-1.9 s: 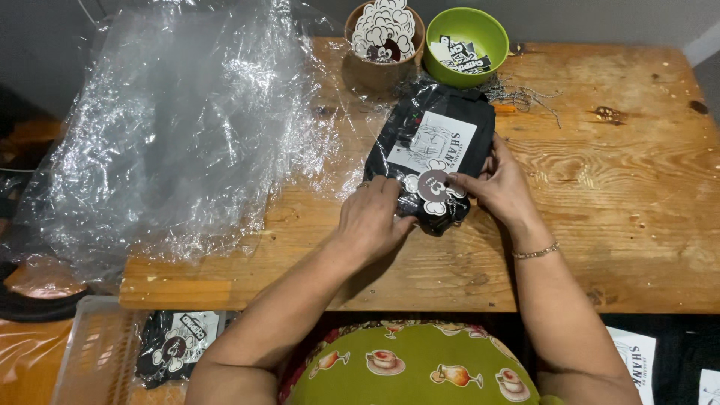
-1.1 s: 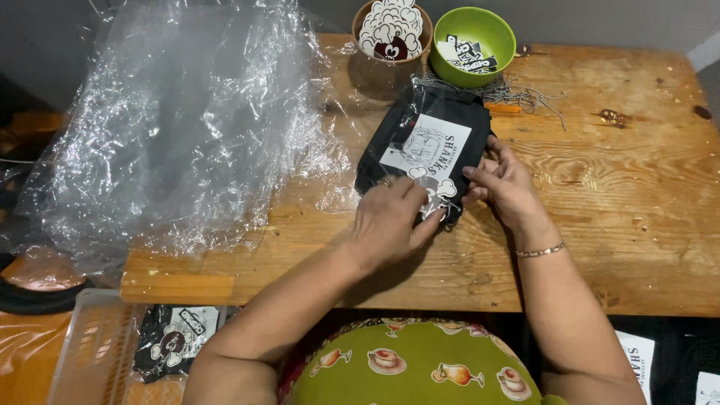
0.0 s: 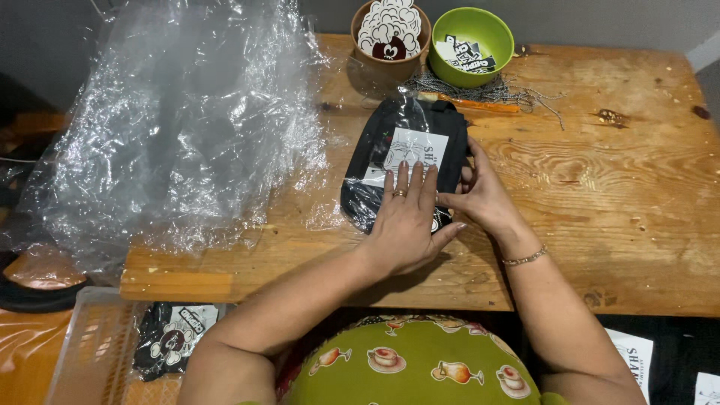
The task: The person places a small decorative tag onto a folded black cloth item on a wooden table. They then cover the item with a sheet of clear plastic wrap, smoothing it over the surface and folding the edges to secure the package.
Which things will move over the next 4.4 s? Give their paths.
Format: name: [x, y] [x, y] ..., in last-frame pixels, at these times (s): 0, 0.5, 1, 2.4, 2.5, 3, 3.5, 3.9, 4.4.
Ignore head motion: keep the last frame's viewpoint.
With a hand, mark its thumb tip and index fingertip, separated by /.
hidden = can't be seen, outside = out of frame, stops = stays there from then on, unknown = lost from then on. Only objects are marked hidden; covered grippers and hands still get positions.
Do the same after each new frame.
black pouch with white print and skull tag: [406, 165] [411, 165] [412, 163] [429, 160] [429, 156] [425, 155] [416, 160] [406, 149] [405, 151]
clear plastic bag: [385, 161] [393, 157] [394, 151] [405, 143] [406, 143] [401, 142] [394, 144] [387, 138] [387, 141]
left hand: [466, 232]/[434, 168] [433, 111]/[426, 103] [417, 92]/[416, 87] [464, 133]/[453, 108] [457, 162]/[438, 118] [447, 187]/[422, 152] [457, 193]/[416, 151] [453, 193]/[418, 150] [458, 191]/[424, 148]
right hand: [432, 201]/[462, 137] [437, 194]/[459, 140] [440, 194]/[466, 133] [456, 188]/[488, 127] [455, 182]/[486, 127] [452, 177]/[486, 134] [450, 210]/[458, 171] [450, 201]/[454, 161] [446, 194]/[446, 169]

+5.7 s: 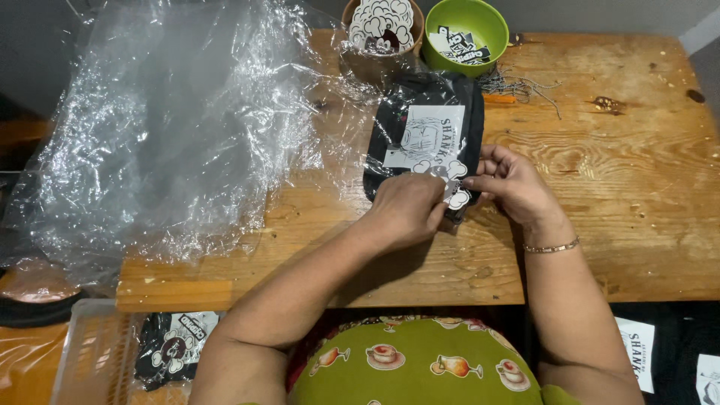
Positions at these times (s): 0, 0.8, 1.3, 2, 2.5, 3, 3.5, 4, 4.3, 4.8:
black pouch with white print and skull tag: [424, 144] [411, 144] [378, 148] [391, 173] [403, 163] [400, 160] [400, 170] [401, 170] [394, 172] [410, 166]
clear plastic bag: [399, 139] [390, 139] [369, 142] [380, 167] [392, 156] [390, 153] [391, 160] [394, 160] [388, 164] [401, 158]
left hand: [442, 209]/[433, 208] [465, 184]/[434, 172] [439, 150]/[403, 113] [425, 150]/[428, 113] [435, 133]/[441, 94] [430, 130]/[441, 100] [471, 152]/[463, 120] [460, 149]/[456, 121] [457, 158]/[456, 131] [464, 173]/[460, 132]
right hand: [468, 183]/[469, 154] [460, 182]/[467, 152] [421, 202]/[429, 183] [459, 149]/[475, 120] [459, 143]/[464, 142] [451, 158]/[447, 150] [453, 150]/[450, 164] [452, 146]/[448, 150] [451, 154]/[440, 148] [474, 130]/[467, 141]

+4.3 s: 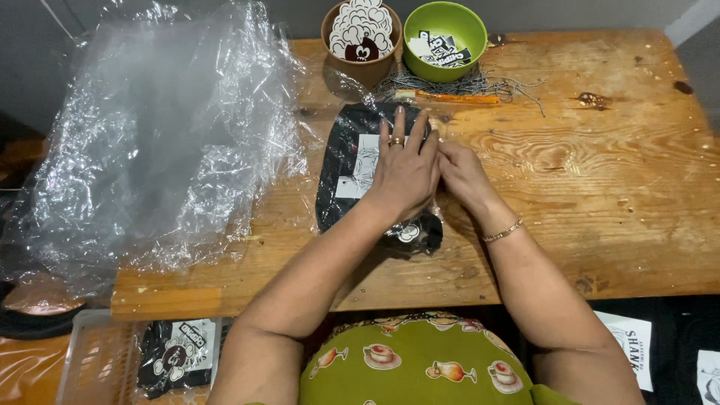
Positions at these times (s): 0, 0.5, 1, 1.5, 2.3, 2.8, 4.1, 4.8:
black pouch with white print and skull tag: [378, 177] [391, 170] [392, 169] [390, 171] [361, 158] [353, 153] [383, 159] [378, 164]
clear plastic bag: [372, 169] [382, 162] [383, 162] [383, 163] [374, 159] [371, 156] [384, 169] [389, 170]
left hand: [437, 160]/[435, 134] [444, 175]/[438, 134] [439, 176]/[432, 140] [444, 183]/[440, 146] [453, 182]/[440, 147] [462, 186]/[434, 132] [478, 224]/[446, 165] [488, 233]/[456, 170]
right hand: [435, 156]/[424, 151] [454, 132]/[448, 144] [452, 199]/[443, 195] [453, 231]/[450, 205] [433, 188]/[420, 184] [432, 169]/[421, 165] [464, 142]/[453, 137] [467, 159]/[457, 137]

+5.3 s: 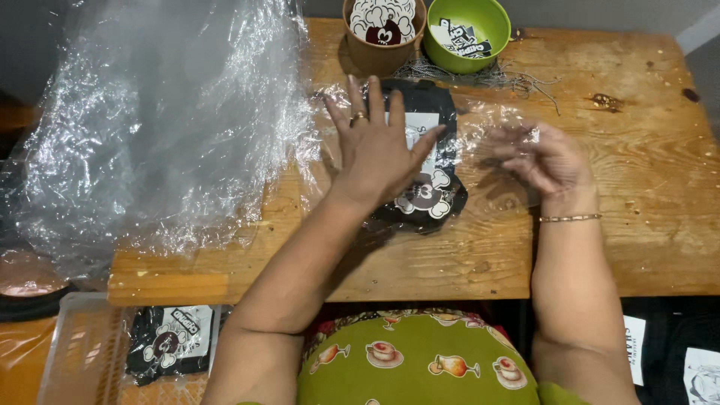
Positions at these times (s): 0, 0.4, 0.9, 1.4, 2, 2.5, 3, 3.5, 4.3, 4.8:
black pouch with white print and skull tag: [403, 155] [399, 152] [391, 153] [368, 165] [366, 166] [363, 164] [383, 147] [357, 146] [360, 150] [368, 153]
clear plastic bag: [414, 159] [410, 158] [409, 156] [405, 161] [405, 162] [402, 160] [413, 152] [399, 151] [417, 153] [418, 154]
left hand: [443, 126]/[399, 90] [396, 95]/[361, 72] [382, 95]/[367, 74] [387, 97]/[367, 82] [386, 94]/[355, 86] [389, 93]/[357, 81] [389, 94]/[359, 70] [410, 114]/[378, 87] [412, 121]/[400, 89] [441, 159]/[422, 121]
right hand: [513, 144]/[508, 133] [466, 148]/[454, 120] [456, 135]/[437, 113] [439, 145]/[420, 124] [425, 158]/[423, 164] [401, 158]/[405, 155] [423, 146]/[424, 139] [392, 147]/[391, 137] [556, 75]/[525, 89] [500, 130]/[506, 129]

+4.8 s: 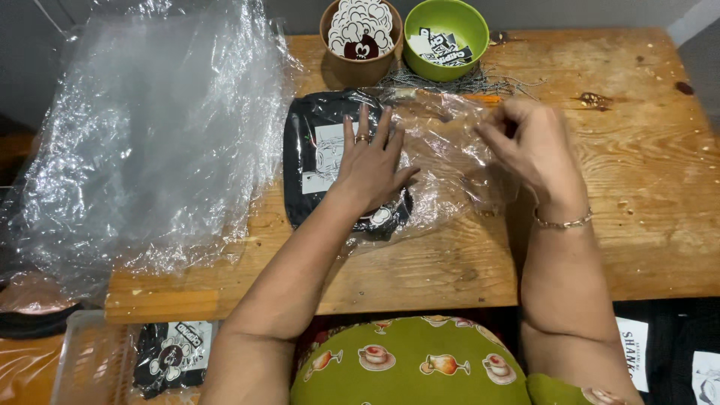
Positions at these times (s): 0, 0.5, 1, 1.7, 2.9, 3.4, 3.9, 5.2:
black pouch with white print and skull tag: [343, 163] [343, 163] [343, 163] [343, 163] [407, 197] [405, 191] [406, 195] [409, 205]
clear plastic bag: [397, 164] [394, 167] [394, 171] [399, 166] [406, 173] [406, 164] [408, 166] [412, 177]
left hand: [420, 169]/[400, 131] [421, 164]/[408, 137] [419, 170]/[402, 142] [385, 108]/[389, 93] [349, 121]/[346, 125] [343, 111]/[332, 106] [360, 127]/[348, 121] [358, 119]/[329, 89]
right hand: [475, 137]/[482, 136] [477, 154]/[474, 138] [463, 139]/[471, 134] [446, 213]/[447, 213] [458, 116]/[463, 116] [479, 95]/[483, 100] [451, 125]/[464, 107] [446, 157]/[448, 123]

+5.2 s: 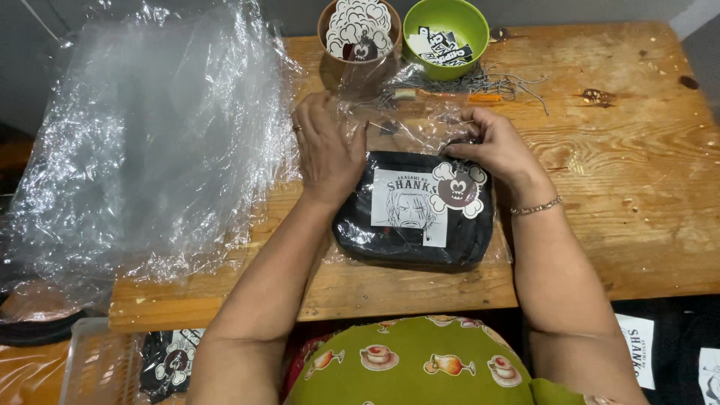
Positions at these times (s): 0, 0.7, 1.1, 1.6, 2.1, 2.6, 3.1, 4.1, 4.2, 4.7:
black pouch with white print and skull tag: [413, 208] [413, 215] [413, 214] [410, 217] [411, 219] [412, 217] [407, 216] [425, 191] [420, 190] [416, 205]
clear plastic bag: [415, 180] [416, 187] [416, 185] [415, 186] [416, 186] [415, 185] [411, 186] [422, 167] [419, 166] [416, 175]
left hand: [360, 123]/[330, 93] [417, 173]/[408, 165] [416, 164]/[407, 162] [419, 170]/[406, 159] [412, 167]/[410, 149] [409, 156]/[402, 139] [368, 148]/[354, 152] [363, 111]/[353, 120] [360, 109]/[351, 122] [355, 106]/[355, 124]
right hand: [449, 159]/[450, 124] [441, 151]/[443, 131] [441, 153]/[434, 129] [448, 156]/[437, 133] [460, 142]/[460, 117] [471, 120]/[487, 124] [457, 161]/[465, 163] [503, 101]/[507, 105] [506, 97]/[505, 101] [469, 141]/[477, 119]

